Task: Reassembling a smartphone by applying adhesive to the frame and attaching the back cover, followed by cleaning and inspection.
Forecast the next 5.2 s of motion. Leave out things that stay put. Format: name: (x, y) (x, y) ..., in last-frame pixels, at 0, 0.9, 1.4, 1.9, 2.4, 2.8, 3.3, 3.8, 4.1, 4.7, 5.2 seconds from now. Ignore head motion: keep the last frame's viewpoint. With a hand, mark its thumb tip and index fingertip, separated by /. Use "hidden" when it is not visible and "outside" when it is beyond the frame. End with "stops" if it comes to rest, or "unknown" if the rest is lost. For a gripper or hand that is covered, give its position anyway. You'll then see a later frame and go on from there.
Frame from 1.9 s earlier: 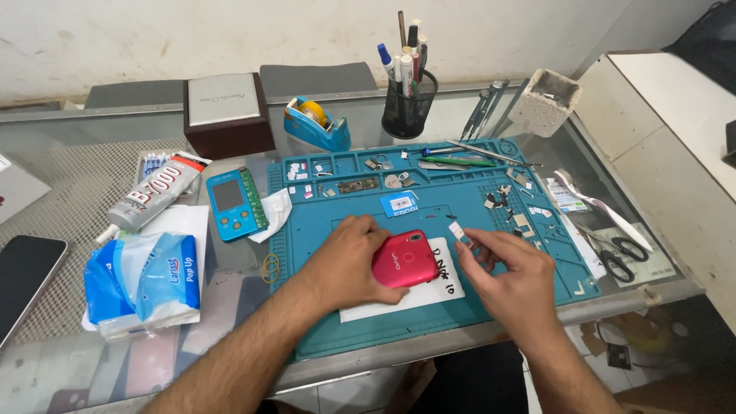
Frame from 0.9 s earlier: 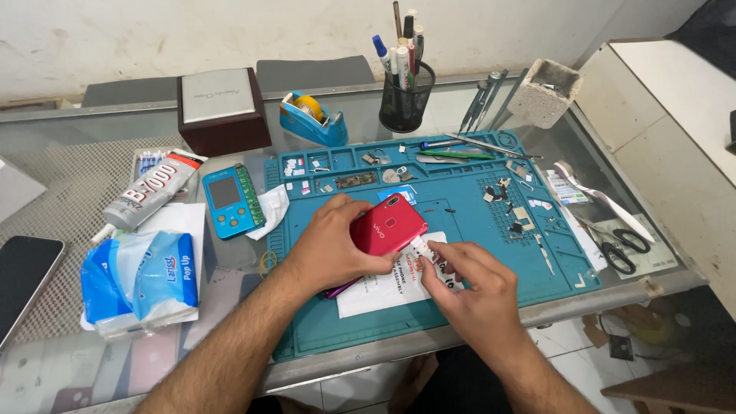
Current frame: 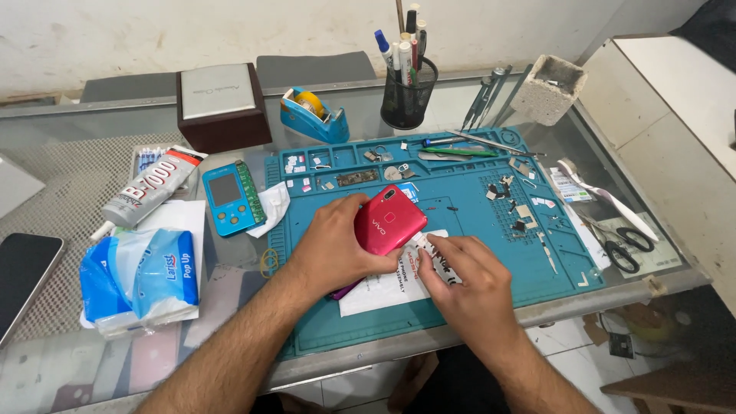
red Vivo smartphone: (376, 237) (349, 222) (360, 214) (298, 171) (340, 225) (341, 230) (340, 230) (335, 220) (331, 213) (335, 211) (338, 204)
small white SIM card tray: (421, 241) (455, 232) (462, 232) (466, 230) (391, 272) (371, 277) (371, 274) (374, 261) (372, 262) (370, 260) hidden
left hand: (408, 265)/(377, 201) (346, 238)/(377, 195) (361, 242)/(373, 203) (280, 129)/(287, 138) (371, 200)/(361, 180) (375, 207)/(362, 190) (376, 207)/(355, 187) (365, 191)/(339, 176) (357, 182)/(334, 172) (359, 181)/(334, 169) (352, 167)/(337, 156)
right hand: (423, 253)/(429, 239) (453, 245)/(459, 232) (464, 244)/(472, 230) (467, 244)/(476, 229) (396, 283)/(398, 266) (378, 288)/(376, 271) (376, 281)/(374, 268) (376, 272)/(386, 250) (375, 277)/(380, 247) (368, 281)/(365, 247) (374, 254)/(379, 212)

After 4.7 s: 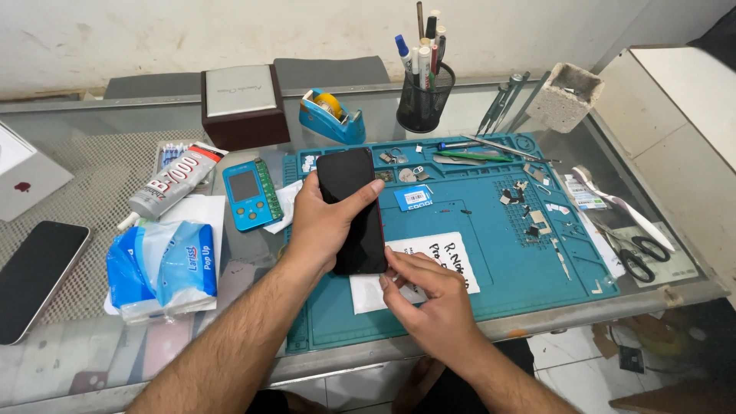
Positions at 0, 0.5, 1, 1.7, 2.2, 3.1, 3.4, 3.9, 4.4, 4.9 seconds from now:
red Vivo smartphone: (353, 212) (356, 204) (382, 184) (390, 188) (389, 201) (384, 190) (387, 193) stops
left hand: (378, 182)/(353, 170) (373, 169)/(356, 158) (368, 185)/(367, 162) (410, 240)/(391, 165) (418, 234)/(407, 183) (419, 239)/(395, 173) (420, 241)/(394, 168) (422, 239)/(395, 170) (426, 241)/(399, 171) (425, 244)/(401, 171)
right hand: (384, 282)/(382, 248) (390, 255)/(396, 214) (407, 198)/(406, 179) (422, 158)/(398, 144) (384, 210)/(381, 149) (424, 206)/(404, 127) (401, 214)/(387, 150) (401, 204)/(392, 158) (398, 202)/(389, 159) (399, 195)/(392, 157)

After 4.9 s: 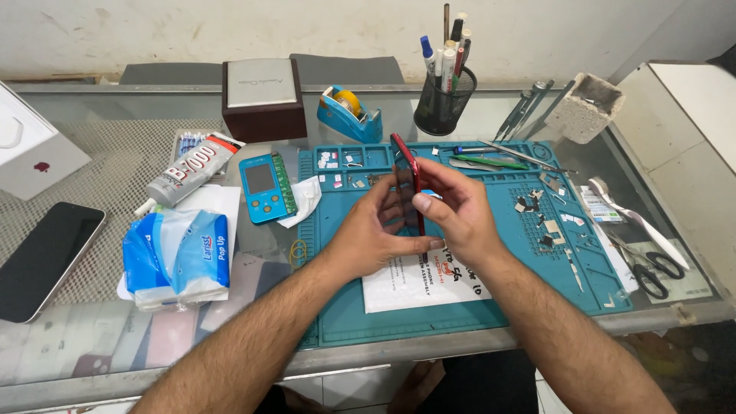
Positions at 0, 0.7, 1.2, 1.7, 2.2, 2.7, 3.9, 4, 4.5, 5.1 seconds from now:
red Vivo smartphone: (409, 197) (403, 191) (404, 189) (401, 189) (405, 190) (403, 191) (404, 190) (405, 190) (404, 191) (407, 217)
left hand: (442, 247)/(420, 172) (432, 236)/(408, 170) (432, 235)/(413, 168) (439, 233)/(421, 182) (441, 231)/(422, 180) (441, 229)/(423, 179) (440, 228)/(422, 176) (441, 229)/(422, 176) (439, 229)/(421, 180) (415, 235)/(422, 228)
right hand: (418, 196)/(412, 157) (401, 222)/(405, 156) (401, 217)/(401, 156) (410, 199)/(404, 152) (419, 196)/(409, 158) (417, 195)/(409, 158) (420, 201)/(406, 158) (418, 200)/(406, 157) (423, 198)/(406, 157) (457, 270)/(455, 220)

